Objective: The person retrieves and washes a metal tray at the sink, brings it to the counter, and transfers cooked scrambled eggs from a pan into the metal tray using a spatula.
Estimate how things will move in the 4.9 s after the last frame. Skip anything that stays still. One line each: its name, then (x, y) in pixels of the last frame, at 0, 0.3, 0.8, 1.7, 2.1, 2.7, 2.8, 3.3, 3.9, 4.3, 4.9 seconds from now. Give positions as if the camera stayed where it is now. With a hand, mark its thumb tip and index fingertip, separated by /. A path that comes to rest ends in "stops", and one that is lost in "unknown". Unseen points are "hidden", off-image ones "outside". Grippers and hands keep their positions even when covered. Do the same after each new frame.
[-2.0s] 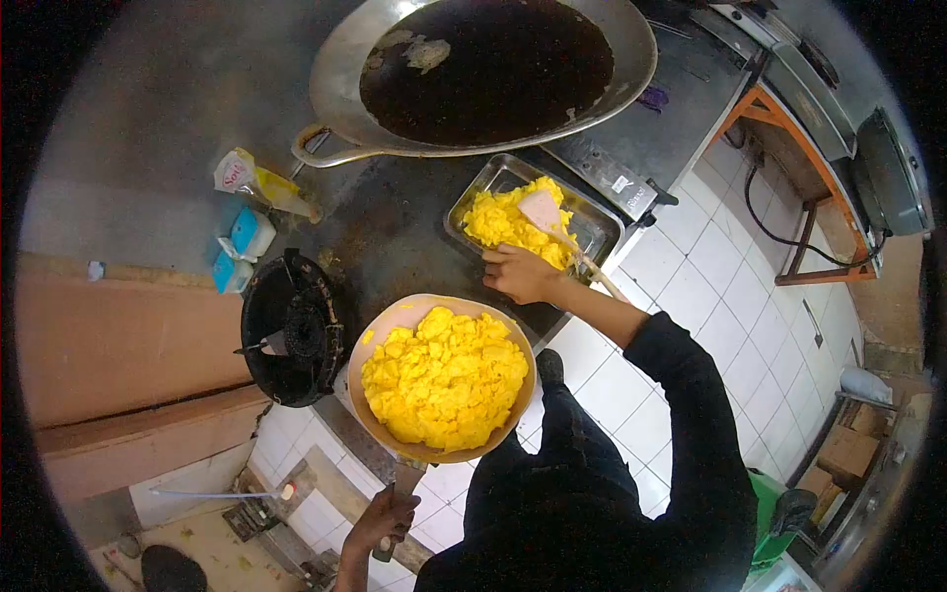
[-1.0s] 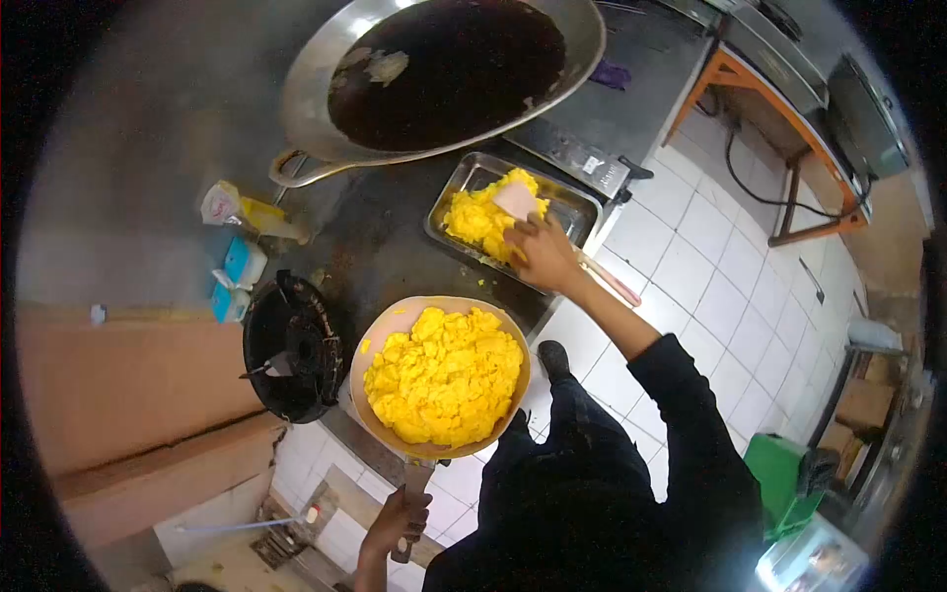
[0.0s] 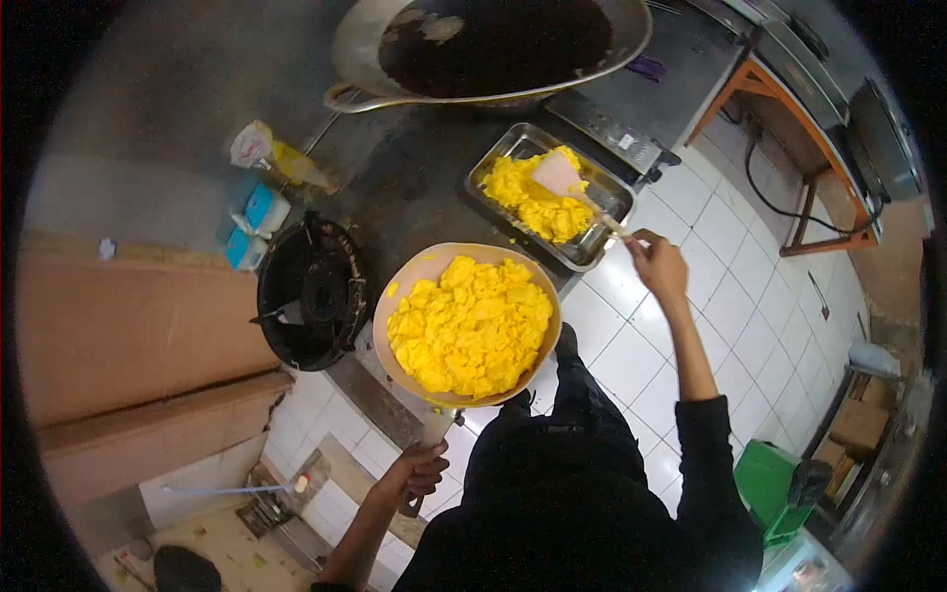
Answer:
beige frying pan of scrambled eggs: (468, 324) (456, 329) (438, 333) (435, 335) (437, 336) (445, 333) (443, 334) (447, 333) (450, 328) (453, 327) (458, 326)
pink spatula: (595, 210) (528, 253) (410, 240) (425, 290) (470, 305) (485, 316) (489, 318) (501, 328) (573, 269) (622, 199) (634, 229)
right hand: (629, 240)/(634, 241) (602, 252)/(601, 238) (438, 220)/(434, 212) (440, 291)/(458, 265) (486, 298)/(517, 281) (507, 306)/(542, 297) (511, 305)/(547, 295) (522, 317)/(556, 318) (616, 264)/(637, 282) (642, 199)/(672, 198) (660, 243)/(643, 222)

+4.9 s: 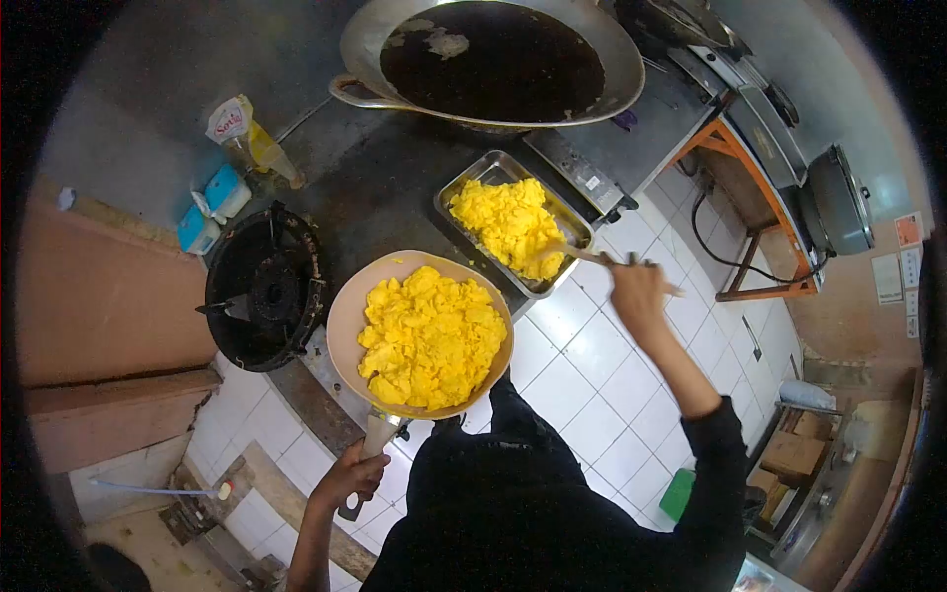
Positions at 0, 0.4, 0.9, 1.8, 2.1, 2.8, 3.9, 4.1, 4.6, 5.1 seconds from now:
pink spatula: (599, 259) (588, 269) (612, 268) (550, 205) (522, 216) (537, 261) (459, 291) (447, 294) (438, 308) (452, 318)
left hand: (388, 462)/(380, 459) (392, 461)/(382, 460) (395, 462)/(382, 462) (404, 465)/(394, 462) (405, 466)/(396, 464) (404, 458)/(399, 466) (401, 459)/(402, 448) stops
right hand: (620, 274)/(607, 255) (610, 286)/(597, 268) (630, 280)/(627, 281) (564, 222)/(560, 204) (542, 238)/(538, 225) (587, 279)/(578, 268) (469, 296)/(484, 289) (450, 300)/(470, 292) (446, 315)/(457, 308) (469, 321)/(484, 313)

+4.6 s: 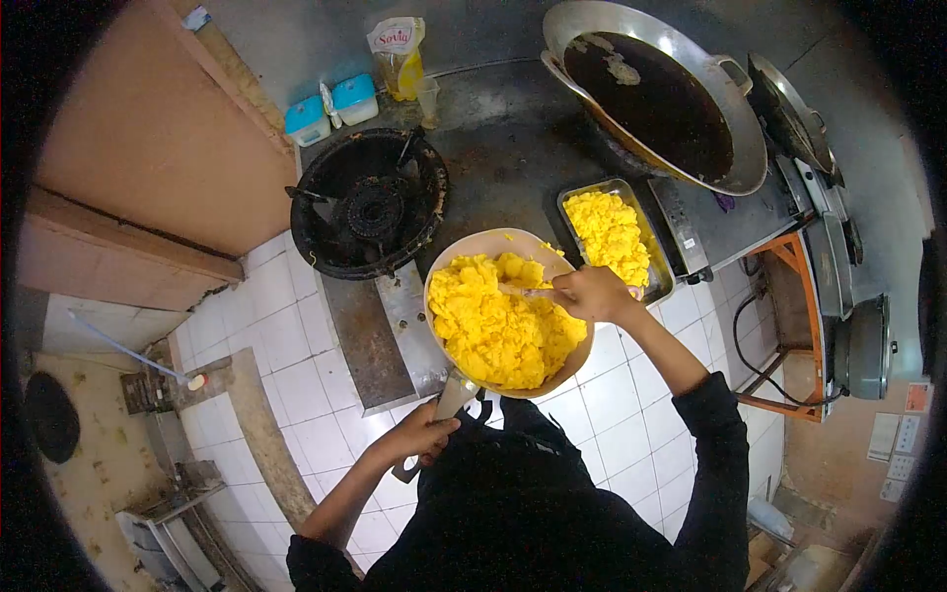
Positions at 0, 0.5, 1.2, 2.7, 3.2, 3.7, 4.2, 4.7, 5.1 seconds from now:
pink spatula: (550, 293) (559, 307) (621, 301) (687, 261) (567, 248) (554, 280) (579, 314) (666, 276) (662, 269)
right hand: (557, 302)/(567, 300) (577, 316)/(587, 314) (649, 308)/(653, 323) (706, 290)/(700, 277) (575, 241)/(588, 239) (553, 283)/(566, 290) (599, 317)/(604, 329) (687, 287)/(689, 308) (671, 297)/(671, 271)

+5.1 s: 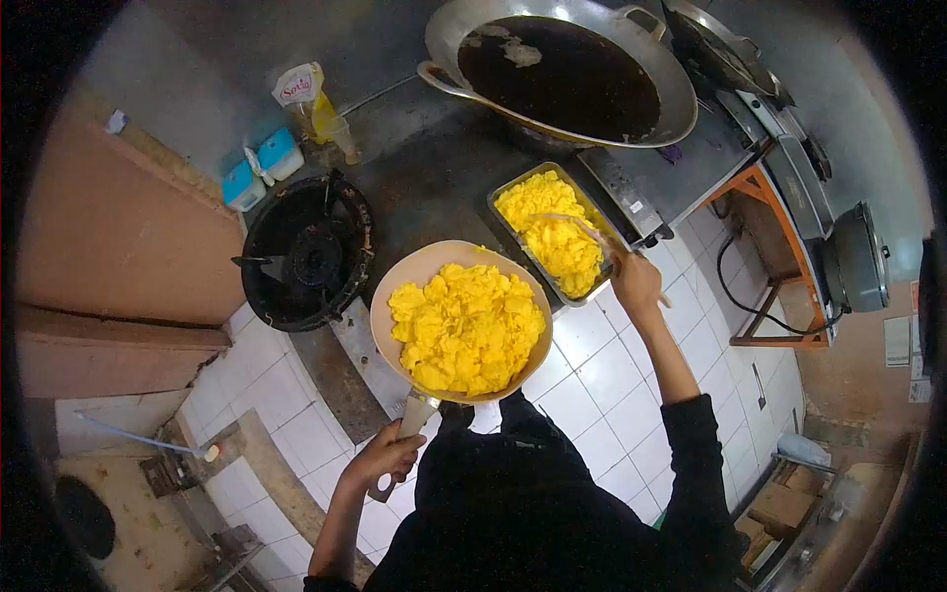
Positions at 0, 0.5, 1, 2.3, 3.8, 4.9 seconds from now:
pink spatula: (602, 241) (608, 268) (570, 311) (556, 356) (565, 305) (642, 271)
right hand: (619, 267)/(612, 240) (620, 282)/(618, 272) (602, 317)/(606, 311) (567, 359)/(574, 360) (603, 319)/(603, 324) (665, 297)/(648, 271)

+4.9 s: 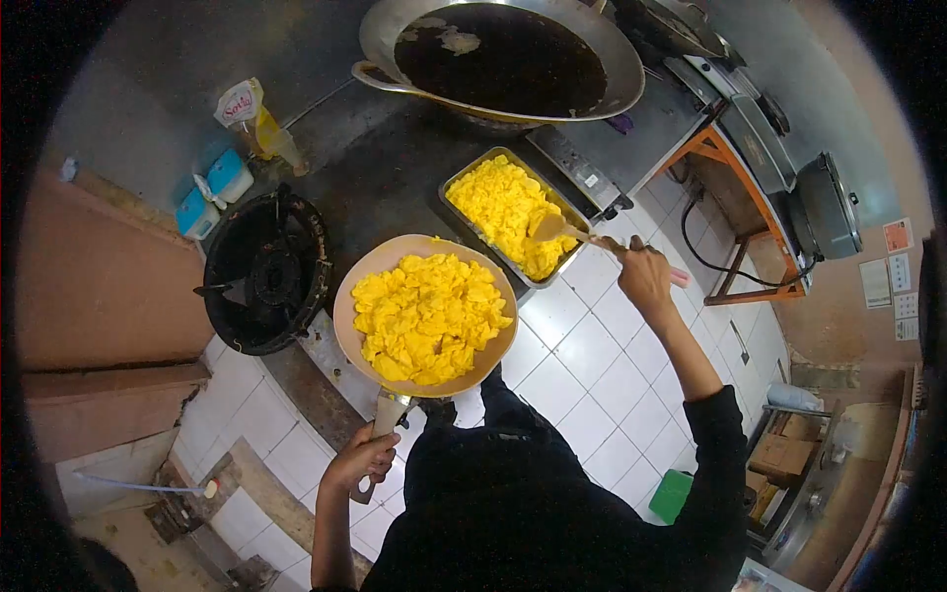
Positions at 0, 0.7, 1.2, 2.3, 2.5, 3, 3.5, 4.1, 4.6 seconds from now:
pink spatula: (602, 243) (606, 251) (601, 241) (482, 373) (483, 371) (485, 382) (488, 379) (494, 370) (495, 368)
left hand: (400, 438)/(389, 437) (406, 438)/(393, 440) (402, 434)/(398, 446) (413, 441)/(410, 441) stops
right hand: (630, 266)/(609, 242) (624, 267)/(623, 258) (635, 258)/(635, 253) (489, 377)/(502, 381) (492, 377)/(500, 379) (491, 385)/(512, 389) (494, 383)/(514, 391) (502, 375)/(520, 380) (506, 370)/(527, 377)

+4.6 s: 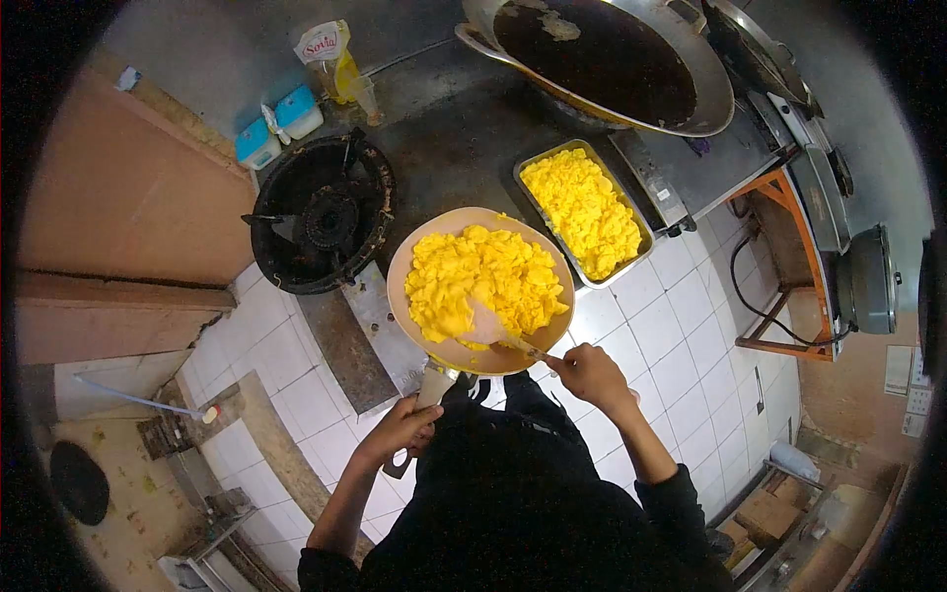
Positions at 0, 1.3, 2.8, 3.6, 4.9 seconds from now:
pink spatula: (540, 357) (589, 301) (649, 275) (585, 302) (553, 319)
right hand: (552, 361)/(569, 373) (612, 322)/(620, 343) (661, 297)/(656, 286) (595, 297)/(608, 297) (565, 330)/(566, 325)

